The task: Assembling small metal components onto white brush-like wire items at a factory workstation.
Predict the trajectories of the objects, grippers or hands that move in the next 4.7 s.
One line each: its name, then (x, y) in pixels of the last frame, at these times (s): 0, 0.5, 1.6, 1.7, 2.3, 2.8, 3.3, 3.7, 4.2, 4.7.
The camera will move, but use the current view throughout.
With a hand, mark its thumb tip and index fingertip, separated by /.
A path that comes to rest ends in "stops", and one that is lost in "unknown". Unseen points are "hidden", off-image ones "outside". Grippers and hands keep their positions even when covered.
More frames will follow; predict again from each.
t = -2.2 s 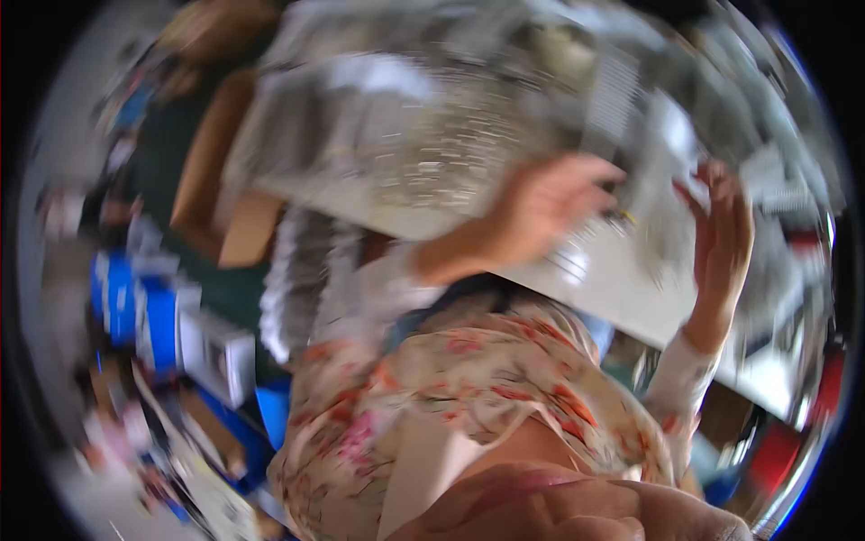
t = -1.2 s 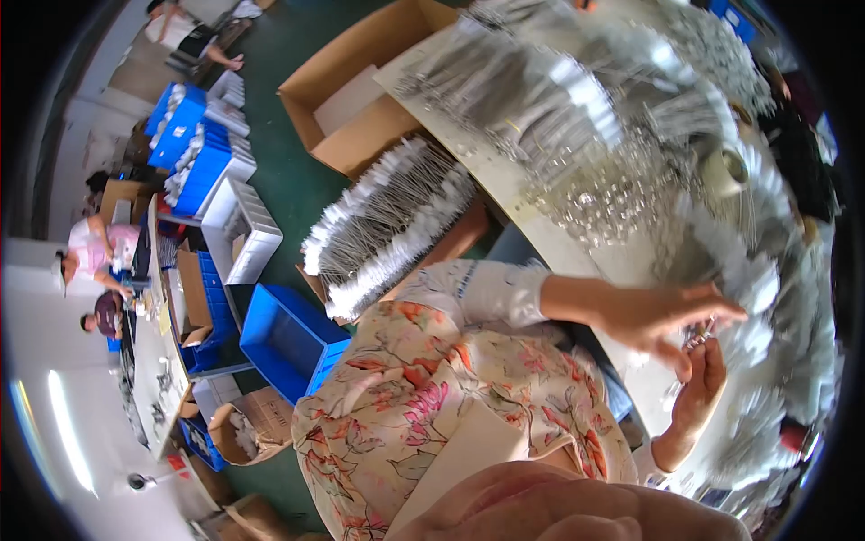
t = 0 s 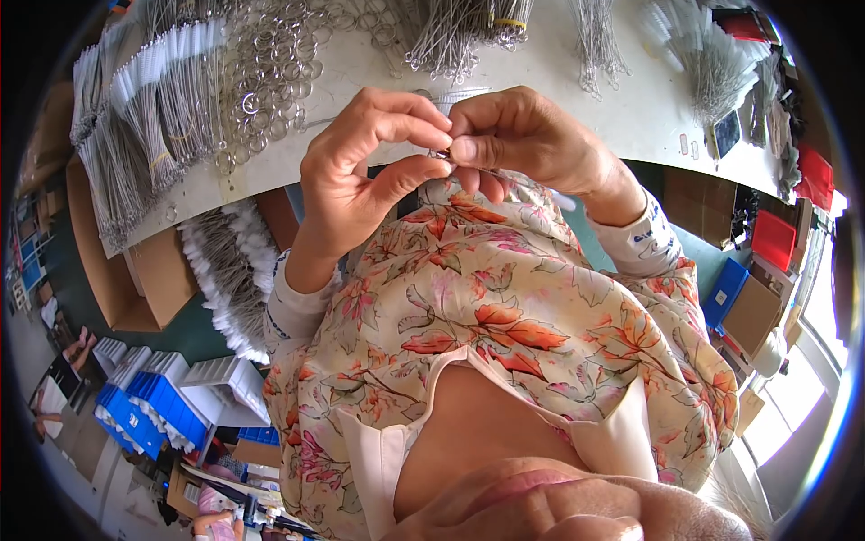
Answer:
wire brush set on a key ring: (453, 97) (453, 97) (371, 142) (363, 146) (287, 57) (254, 6) (203, 58) (130, 156) (113, 380) hidden
small bunch of white wire brushes: (453, 157) (678, 128) (402, 151) (380, 135) (267, 37) hidden hidden hidden hidden hidden
left hand: (446, 162)/(437, 138) (305, 111)/(295, 105) (313, 124)/(315, 86) (295, 119)/(279, 68) (200, 38)/outside outside (117, 51)/(149, 17) unknown
right hand: (450, 149)/(451, 172) (611, 111)/(613, 106) (358, 145)/(365, 142) (341, 121)/(343, 133) (221, 9)/(242, 26) outside (185, 18)/(183, 23) (122, 115)/(124, 113) (284, 192)/(272, 185) (311, 182)/(307, 183)

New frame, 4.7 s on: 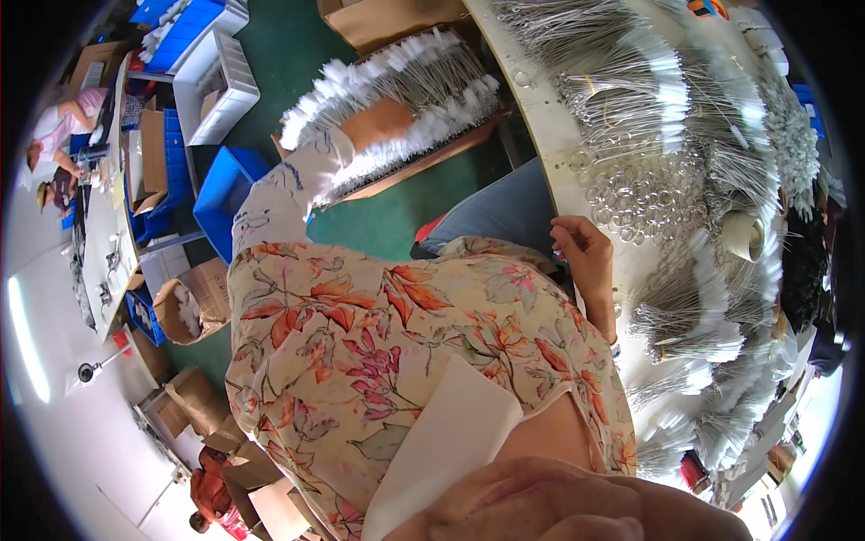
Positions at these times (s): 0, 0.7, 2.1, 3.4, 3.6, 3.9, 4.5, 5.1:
bunch of looped wire brushes: hidden (733, 122) (804, 145) (715, 160) (764, 251) (761, 318) (680, 332) (617, 361)
left hand: (406, 133)/(406, 125) (730, 97)/(729, 93) (787, 148)/(782, 143) (695, 173)/(680, 184) (733, 281)/(740, 282) (747, 322)/(755, 329) (694, 355)/(783, 315) (614, 343)/(626, 343)
right hand: (559, 230)/(555, 223) (707, 332)/(709, 325) (748, 331)/(748, 335) (757, 400)/(751, 403) (781, 415)/(779, 402) (755, 355)/(766, 337) (693, 327)/(686, 313) (623, 355)/(614, 352)

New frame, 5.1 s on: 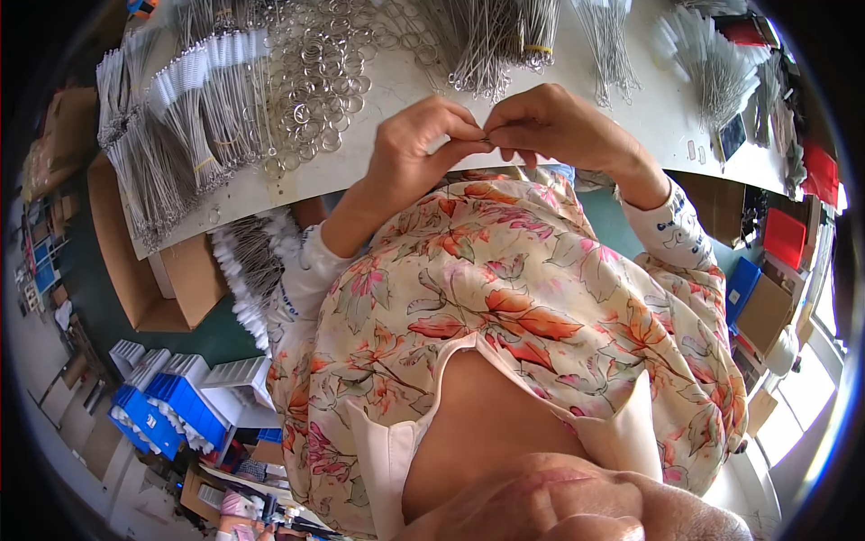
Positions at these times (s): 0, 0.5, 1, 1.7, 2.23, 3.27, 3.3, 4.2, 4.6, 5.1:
metal key ring: (461, 121) (459, 125) (388, 83) (379, 98) (380, 106) (354, 91) (354, 91) (355, 87) (360, 84) (348, 80)
bunch of looped wire brushes: (507, 146) (594, 141) (472, 106) (469, 104) (519, 92) (439, 88) (439, 88) (427, 94) (430, 98) (436, 88)
left hand: (480, 146)/(476, 134) (459, 131)/(453, 121) (363, 80)/(394, 77) (368, 96)/(374, 69) (372, 107)/(382, 79) (350, 99)/(334, 65) (350, 100)/(336, 66) (341, 105)/(326, 61) (350, 103)/(335, 61) (346, 96)/(323, 56)
right hand: (496, 138)/(495, 146) (530, 137)/(529, 136) (417, 117)/(401, 107) (405, 142)/(397, 128) (431, 139)/(402, 120) (381, 99)/(373, 91) (382, 100)/(374, 92) (379, 91)/(368, 78) (383, 63)/(373, 53) (375, 94)/(366, 82)

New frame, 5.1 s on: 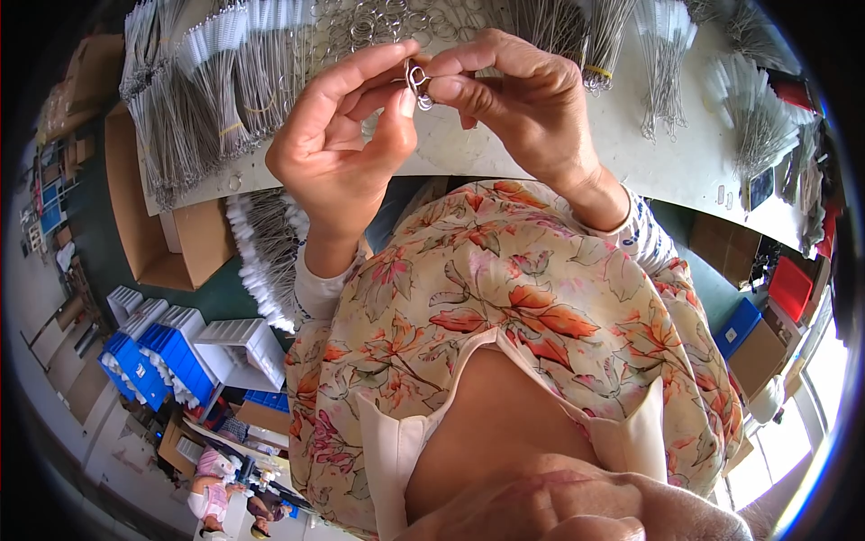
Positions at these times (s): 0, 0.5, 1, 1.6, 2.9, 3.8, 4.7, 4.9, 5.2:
metal key ring: (409, 76) (404, 75) hidden hidden hidden hidden (385, 117) stops
bunch of looped wire brushes: (493, 95) (511, 96) (491, 122) (491, 122) (491, 122) (491, 122) (491, 122) (491, 122) (473, 119)
small bunch of white wire brushes: hidden hidden hidden (257, 34) (175, 54) (463, 117) (531, 163) (696, 180) (564, 150)
left hand: (404, 92)/(385, 44) (398, 90)/(384, 50) (284, 57)/(270, 62) (251, 44)/(252, 45) (181, 72)/(190, 63) (475, 58)/(482, 38) (513, 173)/(524, 140) (369, 97)/(366, 82) (389, 107)/(370, 112)
right hand: (436, 97)/(427, 81) (446, 87)/(424, 72) (412, 94)/(411, 83) outside (720, 106)/(720, 103) outside/(487, 2) (526, 152)/(522, 164) (637, 147)/(633, 144) (488, 147)/(480, 139)

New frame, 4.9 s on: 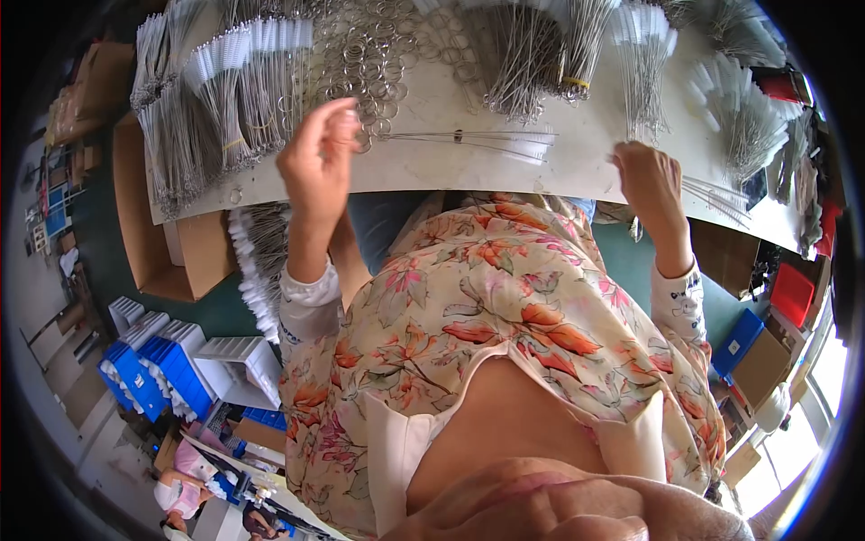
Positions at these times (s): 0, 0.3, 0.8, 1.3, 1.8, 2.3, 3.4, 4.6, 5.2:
metal key ring: (372, 135) (377, 136) (377, 129) (375, 108) (372, 95) (412, 52) (403, 38) hidden hidden
bunch of looped wire brushes: (470, 139) (460, 138) (457, 134) (456, 125) (422, 109) (453, 106) (404, 76) (275, 234) hidden
small bunch of white wire brushes: (683, 185) (546, 162) (508, 147) (513, 144) (474, 91) (465, 103) hidden hidden hidden
left hand: (361, 117)/(358, 103) (382, 128)/(364, 133) (362, 117)/(376, 101) (369, 107)/(375, 73) (365, 99)/(355, 41) (369, 62)/(374, 1) (380, 39)/(398, 22) (291, 236)/(291, 239) (355, 232)/(348, 224)
right hand: (622, 158)/(618, 155) (473, 163)/(465, 155) (420, 152)/(421, 149) (424, 147)/(423, 139) (450, 74)/(432, 77) (441, 56)/(424, 63) (438, 56)/(424, 53) (410, 164)/(407, 160) (416, 168)/(412, 166)

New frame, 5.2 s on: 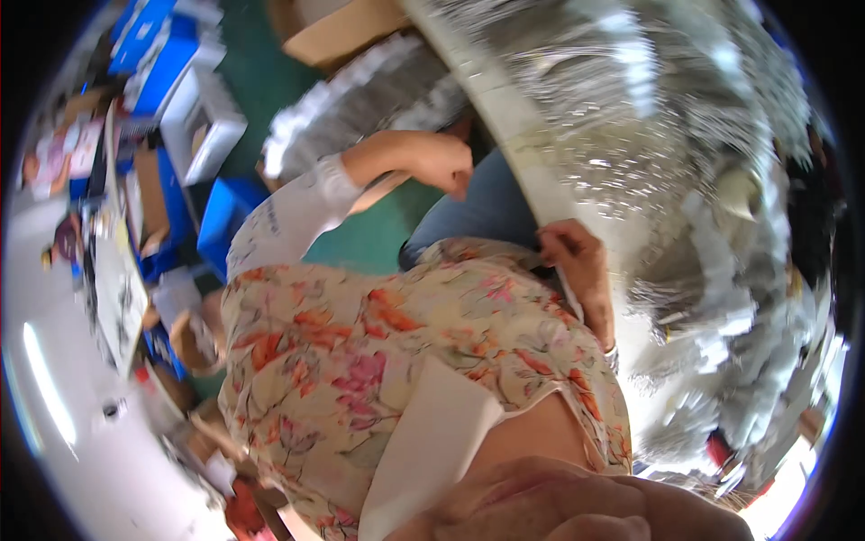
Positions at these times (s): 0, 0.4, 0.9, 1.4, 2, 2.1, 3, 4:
handful of white wire brushes: hidden hidden outside (699, 65) (706, 53) (726, 35) (685, 50) (716, 354)
left hand: (456, 202)/(454, 189) outside/(649, 1) outside (701, 77)/(693, 66) (703, 64)/(696, 58) (720, 46)/(715, 41) (669, 62)/(670, 77) (694, 350)/(712, 351)
right hand: (546, 236)/(544, 231) (679, 331)/(683, 316) (772, 254)/(768, 251) (760, 213)/(762, 212) (829, 287)/(823, 279) (826, 332)/(822, 329) (768, 286)/(766, 288) (701, 362)/(716, 344)

